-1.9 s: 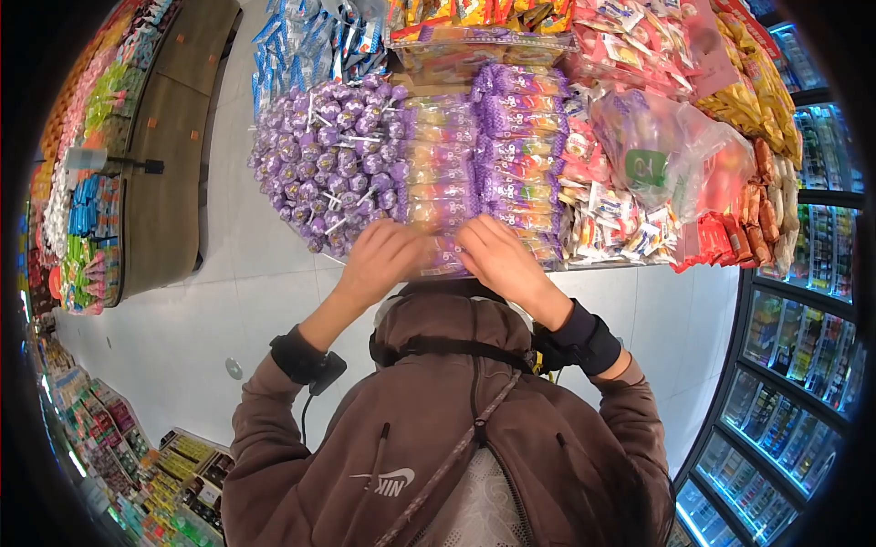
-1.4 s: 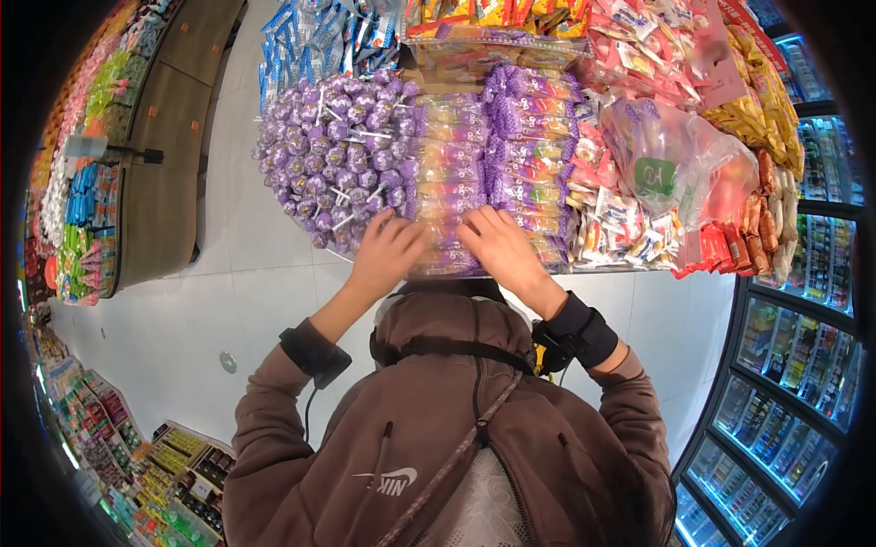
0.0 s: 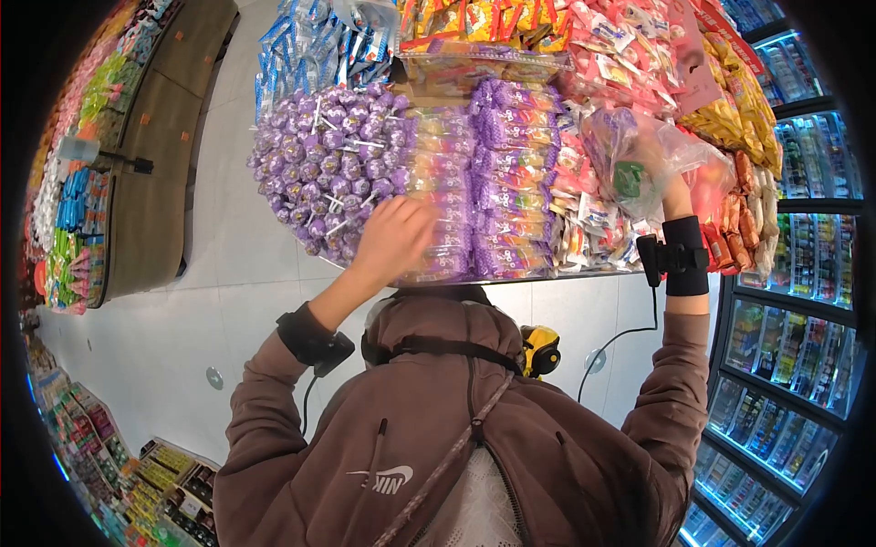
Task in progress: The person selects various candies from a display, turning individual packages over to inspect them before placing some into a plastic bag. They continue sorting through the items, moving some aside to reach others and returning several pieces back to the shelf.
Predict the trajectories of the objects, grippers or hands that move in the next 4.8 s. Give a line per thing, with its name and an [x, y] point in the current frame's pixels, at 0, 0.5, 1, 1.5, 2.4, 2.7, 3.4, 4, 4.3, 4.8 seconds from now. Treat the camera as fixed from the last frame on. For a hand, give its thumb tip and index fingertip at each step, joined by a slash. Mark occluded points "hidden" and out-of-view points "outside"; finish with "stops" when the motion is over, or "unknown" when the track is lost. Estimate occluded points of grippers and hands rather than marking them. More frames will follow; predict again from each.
purple-wrapped green jelly stick: hidden hidden hidden [714, 227] [523, 189] [489, 202] [442, 207] [428, 196] [416, 193] [408, 207]
left hand: [430, 225]/[434, 215] [445, 213]/[451, 201] [473, 203]/[480, 191] [526, 209]/[536, 194] [494, 178]/[489, 156] [491, 172]/[489, 158] [459, 165]/[458, 160] [443, 158]/[456, 161] [428, 155]/[440, 160] [426, 178]/[435, 170]
right hand: [627, 150]/[623, 143] [626, 150]/[624, 143] [685, 168]/[682, 163] [757, 263]/[746, 250] [573, 210]/[579, 188] [491, 231]/[495, 204] [438, 245]/[447, 234] [421, 233]/[421, 208] [410, 234]/[410, 214] [404, 243]/[413, 234]

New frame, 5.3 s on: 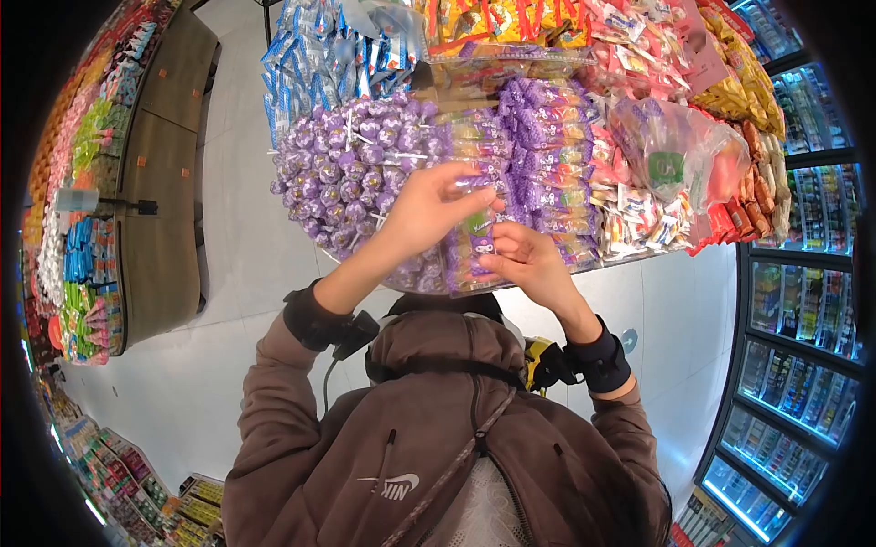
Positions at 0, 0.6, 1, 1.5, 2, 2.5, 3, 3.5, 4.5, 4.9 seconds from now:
purple-wrapped green jelly stick: [479, 227] [514, 260] [504, 227] [480, 115] stops
purple-wrapped orange jelly stick: hidden hidden hidden hidden hidden hidden hidden hidden [739, 197] [602, 172]
left hand: [489, 198]/[489, 187] [502, 278]/[514, 249] [503, 243]/[505, 217] [470, 116]/[474, 102] [481, 127]/[474, 105] unknown
right hand: [484, 259]/[482, 243] [526, 258]/[517, 251] [567, 227]/[551, 220] [612, 213]/[592, 209] [623, 205]/[604, 203] [617, 207]/[601, 201] [729, 182]/[722, 174] [665, 135]/[667, 120] [761, 215]/[765, 214] [643, 181]/[645, 182]

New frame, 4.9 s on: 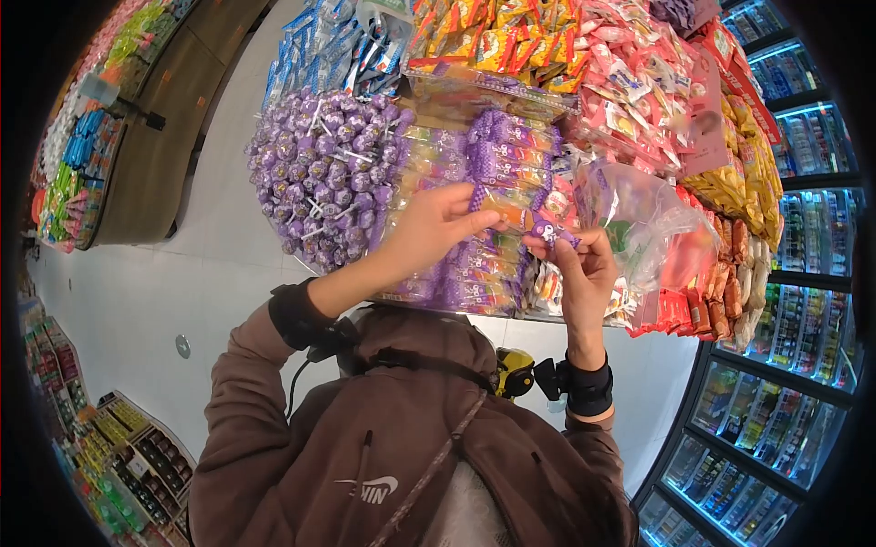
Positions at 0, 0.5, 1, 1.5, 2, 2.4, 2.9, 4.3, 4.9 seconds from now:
purple-wrapped orange jelly stick: [521, 219] [483, 219] [496, 215] [502, 216] [504, 220] [504, 222] [504, 220] [503, 227] [487, 266]
left hand: [491, 218]/[498, 207] [477, 178]/[476, 188] [501, 174]/[497, 183] [512, 181]/[505, 186] [514, 185]/[507, 191] [514, 186]/[508, 192] [510, 178]/[507, 186] [508, 189]/[508, 192] [455, 273]/[454, 261]
right hand: [565, 239]/[567, 241] [499, 260]/[514, 258] [502, 262]/[506, 268] [503, 263]/[498, 268] [502, 272]/[498, 273] [503, 272]/[498, 276] [514, 256]/[510, 272] [506, 259]/[498, 235] [518, 279]/[523, 268]

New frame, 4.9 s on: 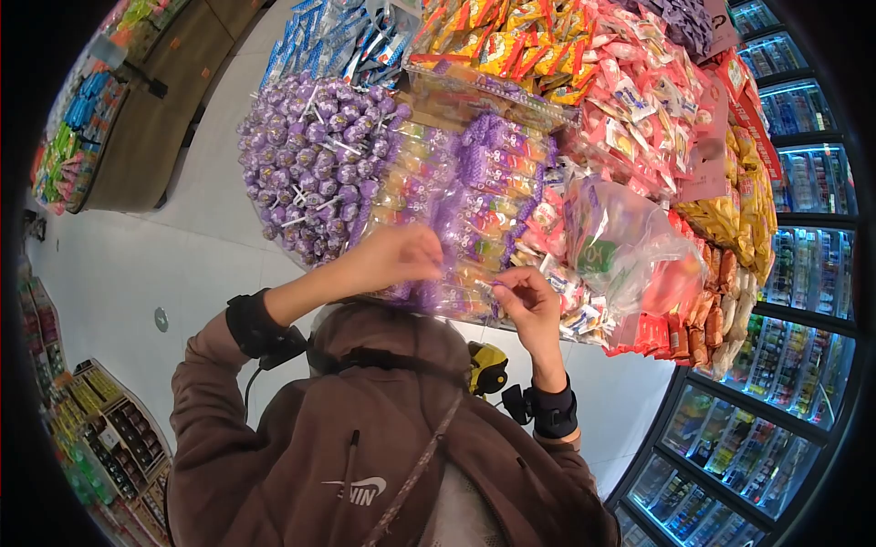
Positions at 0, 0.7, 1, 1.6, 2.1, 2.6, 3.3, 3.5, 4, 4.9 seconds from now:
purple-wrapped orange jelly stick: [465, 273] [459, 285] [468, 276] [501, 207] [508, 212] [506, 215] hidden hidden hidden hidden
left hand: [432, 277]/[433, 265] [452, 295]/[451, 295] [451, 282]/[452, 277] [465, 231]/[484, 196] [484, 267]/[505, 213] [483, 272]/[508, 223] [516, 317]/[545, 308] [591, 393]/[624, 389] outside outside
right hand: [496, 290]/[502, 279] [476, 308]/[469, 287] [486, 300]/[487, 282] [513, 240]/[517, 226] [515, 254]/[521, 233] [512, 258]/[520, 234] [550, 311]/[559, 301] [626, 382]/[635, 375] outside unknown

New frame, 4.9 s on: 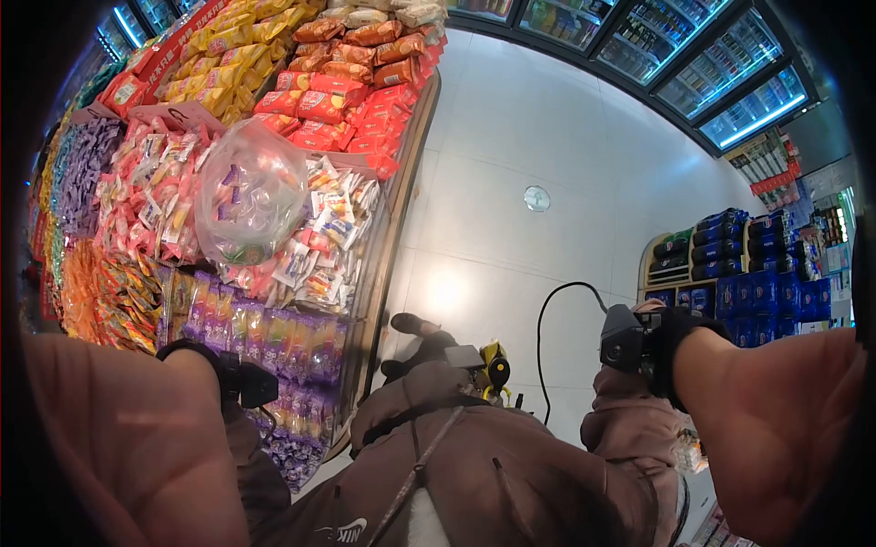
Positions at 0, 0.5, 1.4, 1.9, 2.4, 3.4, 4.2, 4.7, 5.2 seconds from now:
purple-wrapped red jelly stick: hidden hidden hidden hidden hidden hidden [237, 187] [240, 222] [181, 384]

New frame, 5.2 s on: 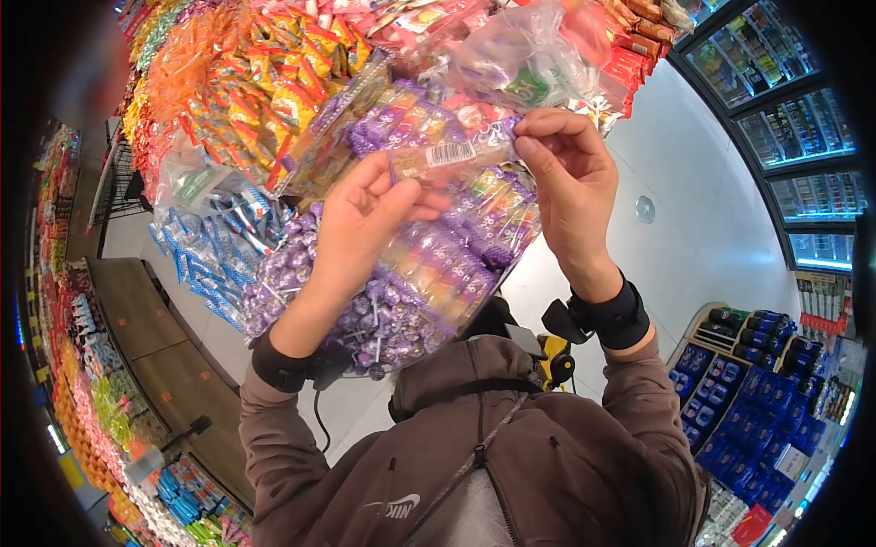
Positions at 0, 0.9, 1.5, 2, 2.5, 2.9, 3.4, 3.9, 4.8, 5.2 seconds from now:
purple-wrapped red jelly stick: [454, 152] [398, 213] [383, 244] [385, 244] [385, 207] [405, 212] [463, 203] [487, 196] [390, 264] [338, 188]
left hand: [408, 178]/[426, 159] [358, 227]/[354, 218] [357, 309]/[359, 317] [352, 317]/[356, 321] [329, 251]/[326, 237] [395, 235]/[398, 198] [364, 222]/[359, 215] [374, 232]/[371, 225] [386, 279]/[383, 261] [333, 202]/[329, 194]
right hand: [523, 148]/[534, 126] [449, 200]/[448, 198] [424, 193]/[417, 214] [423, 192]/[411, 206] [444, 186]/[454, 186] [448, 196]/[459, 197] [503, 188]/[510, 192] [525, 188]/[532, 192] [418, 245]/[425, 243] [444, 208]/[437, 210]

